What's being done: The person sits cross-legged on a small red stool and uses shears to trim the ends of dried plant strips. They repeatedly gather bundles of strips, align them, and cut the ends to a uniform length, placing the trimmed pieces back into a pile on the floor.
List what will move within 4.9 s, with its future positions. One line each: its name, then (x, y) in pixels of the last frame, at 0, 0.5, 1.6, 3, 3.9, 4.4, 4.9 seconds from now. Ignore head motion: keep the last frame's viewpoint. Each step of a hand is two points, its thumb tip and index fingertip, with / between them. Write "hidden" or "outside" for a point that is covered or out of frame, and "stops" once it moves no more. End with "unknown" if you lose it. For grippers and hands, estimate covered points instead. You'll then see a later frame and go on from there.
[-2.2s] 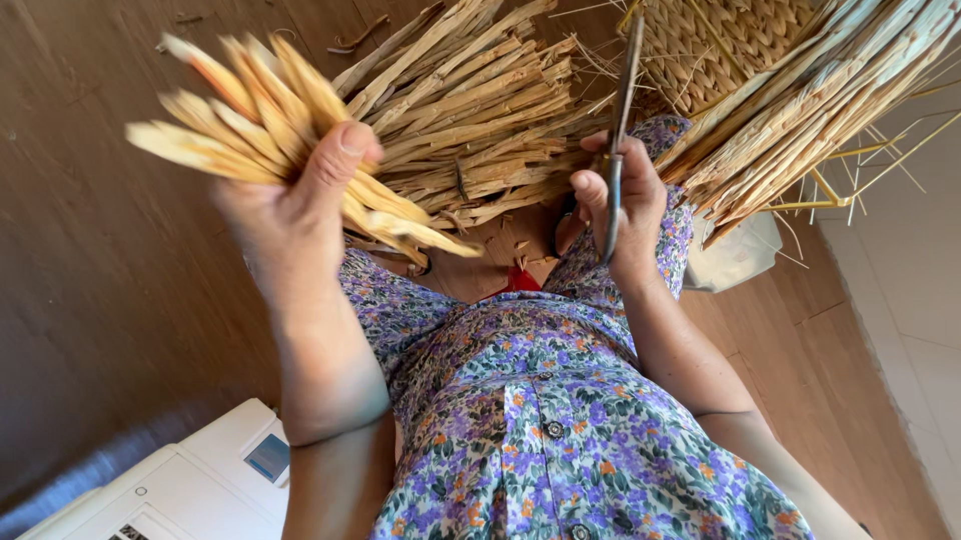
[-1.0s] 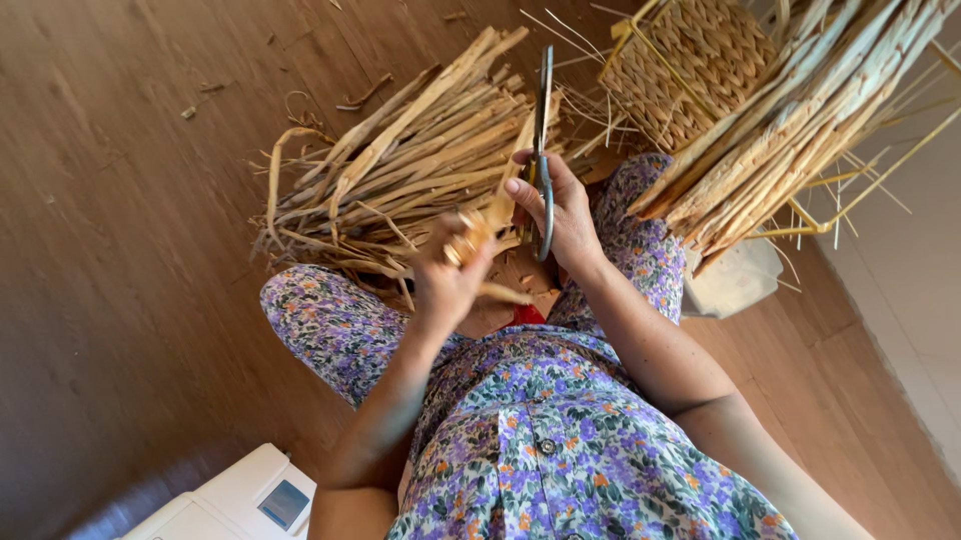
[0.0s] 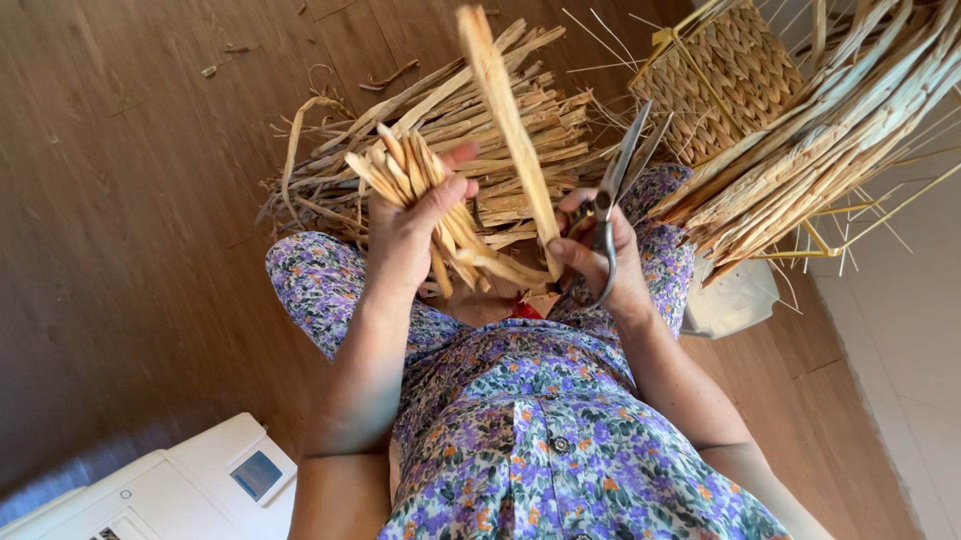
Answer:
metal shears: (605, 201) (573, 220) (552, 209) (542, 221) (634, 196) (619, 201) (591, 193)
small bundle of dried plant strips: (432, 202) (468, 196) (484, 214) (484, 212) (435, 161) (481, 175) (477, 164)
left hand: (454, 184)/(455, 165) (498, 186)/(492, 172) (522, 220)/(509, 189) (511, 199)/(514, 186) (468, 125)/(459, 108) (500, 130)/(494, 104) (499, 142)/(495, 146)
right hand: (549, 246)/(565, 205) (536, 251)/(561, 196) (527, 226)/(548, 191) (508, 257)/(538, 209) (601, 208)/(603, 199) (589, 216)/(590, 205) (557, 226)/(585, 178)

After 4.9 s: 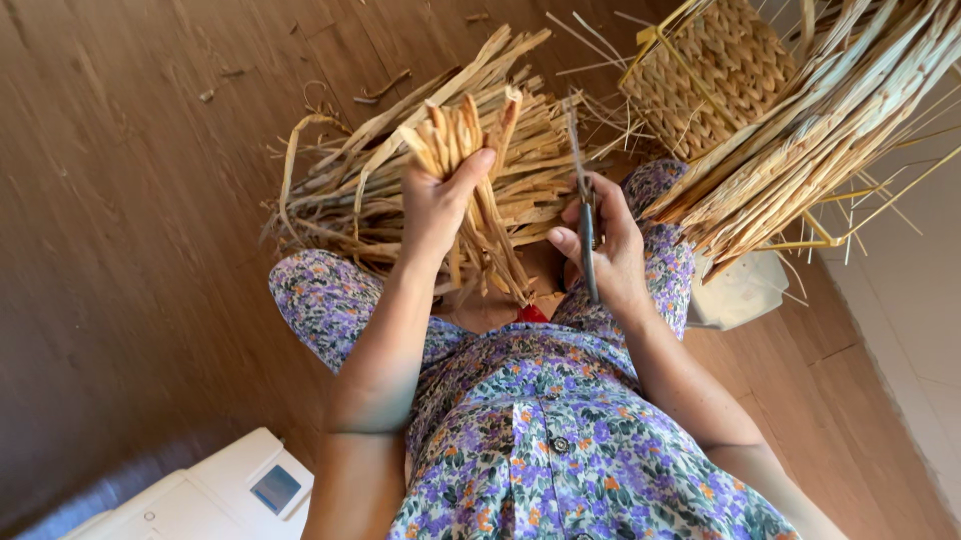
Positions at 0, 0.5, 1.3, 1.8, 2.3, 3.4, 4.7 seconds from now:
metal shears: (583, 199) (549, 223) (544, 227) (585, 210) (580, 212) (597, 165) (567, 185)
small bundle of dried plant strips: (467, 177) (468, 223) (484, 227) (395, 184) (419, 191) (398, 285) (472, 227)
left hand: (488, 155)/(484, 158) (493, 209)/(492, 193) (508, 212)/(508, 197) (416, 150)/(403, 138) (414, 124)/(402, 125) (419, 265)/(415, 247) (498, 221)/(490, 192)
right hand: (550, 235)/(577, 184) (513, 268)/(549, 193) (508, 271)/(546, 205) (551, 239)/(566, 207) (551, 234)/(562, 208) (546, 203)/(563, 171) (521, 234)/(542, 178)

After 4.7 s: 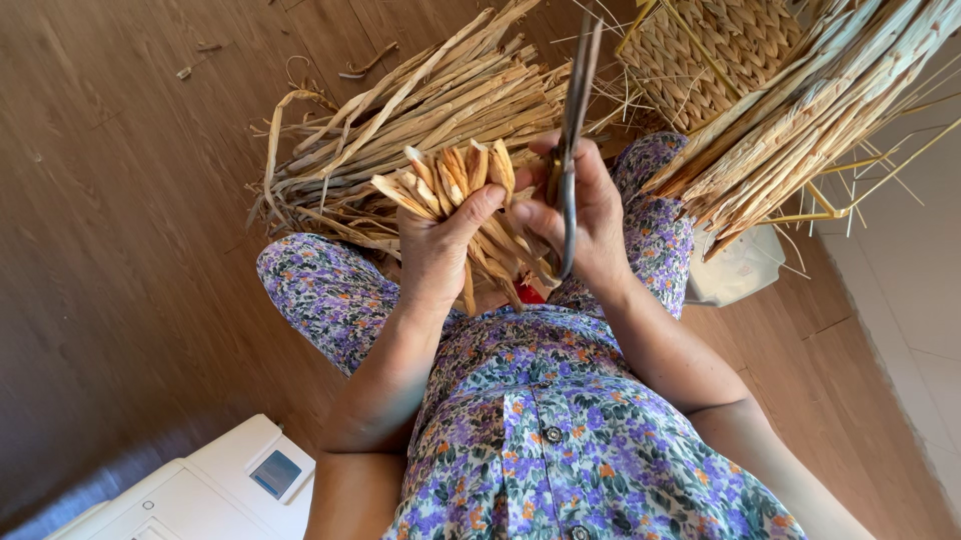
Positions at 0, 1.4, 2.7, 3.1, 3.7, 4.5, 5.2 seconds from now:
metal shears: (566, 156) (559, 188) (589, 164) (733, 202) (860, 238) (717, 194) (518, 222)
small bundle of dried plant strips: (467, 202) (506, 188) (544, 181) (639, 193) (589, 183) (317, 186) (378, 188)
left hand: (494, 196)/(486, 166) (538, 193)/(533, 149) (405, 145)/(424, 117) (540, 300)/(617, 234) (412, 124)/(440, 125) (340, 159)/(358, 160) (433, 178)/(427, 166)
right hand: (519, 210)/(539, 150) (508, 260)/(534, 182) (528, 210)/(563, 153) (656, 176)/(751, 115) (820, 226)/(879, 186) (681, 231)/(679, 174) (500, 274)/(515, 202)

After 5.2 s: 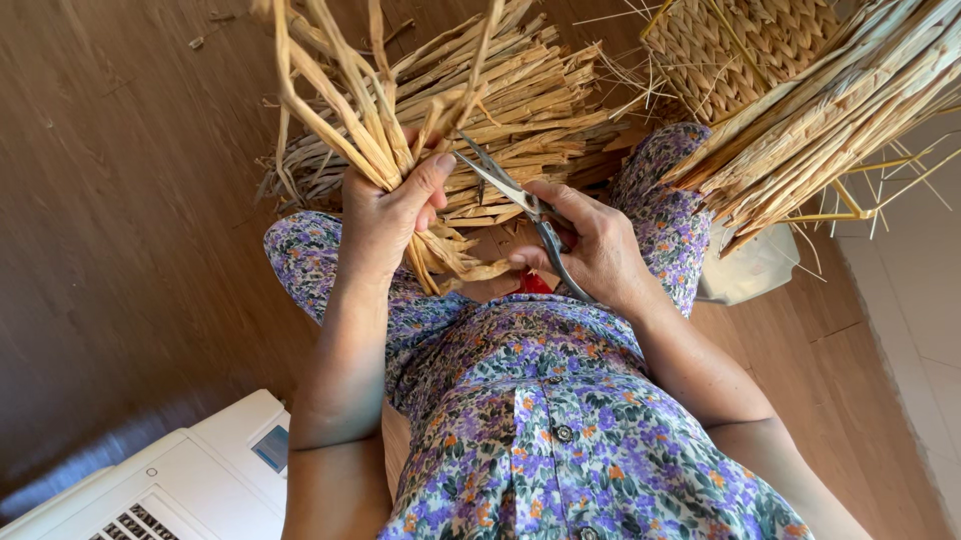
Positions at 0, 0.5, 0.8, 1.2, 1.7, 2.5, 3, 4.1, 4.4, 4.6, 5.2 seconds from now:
metal shears: (532, 207) (528, 205) (526, 199) (501, 203) (517, 206) (565, 208) (550, 249) (582, 191) (583, 165) (599, 156) (558, 238)
small bundle of dried plant strips: (390, 165) (389, 164) (394, 164) (364, 168) (395, 158) (403, 172) (364, 173) (343, 241) (340, 263) stops
left hand: (447, 157)/(442, 145) (428, 142)/(438, 148) (441, 152)/(441, 145) (410, 153)/(410, 156) (442, 163)/(431, 139) (448, 159)/(456, 172) (404, 155)/(428, 163) (349, 260)/(383, 215) (347, 298)/(379, 263) (348, 300)/(377, 278) (340, 293)/(362, 285)
right hand: (511, 260)/(530, 187) (512, 255)/(530, 186) (511, 250)/(528, 184) (495, 255)/(506, 191) (505, 252)/(520, 192) (538, 248)/(539, 207) (579, 279)/(522, 271) (579, 227)/(551, 199) (591, 197)/(552, 167) (594, 186)/(568, 170) (573, 269)/(533, 246)

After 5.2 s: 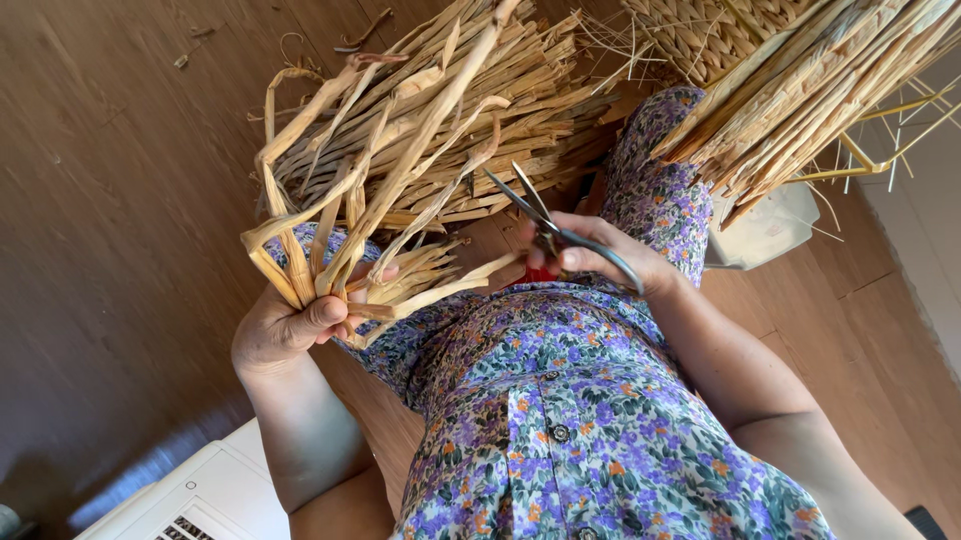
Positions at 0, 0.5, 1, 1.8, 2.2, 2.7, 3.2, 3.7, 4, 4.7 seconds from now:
metal shears: (548, 228) (551, 192) (577, 255) (526, 231) (535, 186) (563, 131) (552, 225) (521, 231) (570, 166) (507, 198)
small bundle of dried plant strips: (330, 280) (329, 289) (362, 256) (404, 237) (430, 234) (439, 231) (410, 235) (422, 233) (326, 238) (295, 251)
left hand: (330, 310)/(354, 297) (330, 316)/(363, 296) (364, 263)/(391, 235) (404, 269)/(400, 242) (402, 281)/(411, 225) (409, 284)/(415, 227) (396, 265)/(401, 223) (404, 267)/(410, 232) (339, 244)/(354, 210) (276, 250)/(317, 207)
right hand: (564, 261)/(525, 238) (545, 220)/(528, 211) (581, 310)/(535, 258) (519, 278)/(509, 227) (529, 240)/(511, 194) (553, 175)/(541, 148) (561, 270)/(528, 240) (513, 276)/(502, 244) (559, 221)/(535, 197) (502, 238)/(491, 213)

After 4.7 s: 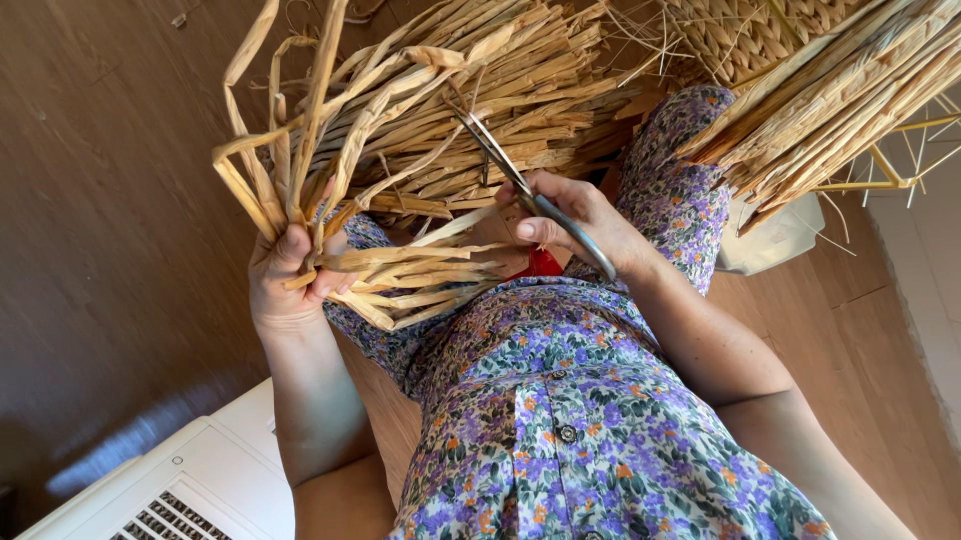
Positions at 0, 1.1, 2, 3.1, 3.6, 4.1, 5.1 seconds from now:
metal shears: (526, 191) (560, 196) (480, 202) hidden hidden hidden (605, 196)
small bundle of dried plant strips: (305, 233) (262, 216) (358, 106) outside (900, 57) hidden hidden
left hand: (286, 231)/(328, 187) (205, 199)/(262, 206) (284, 61)/(341, 12) (918, 43)/outside (872, 100)/outside (856, 158)/(877, 68) (295, 59)/(247, 60)
right hand: (519, 232)/(507, 204) (566, 227)/(537, 206) (445, 264)/(471, 167) unknown

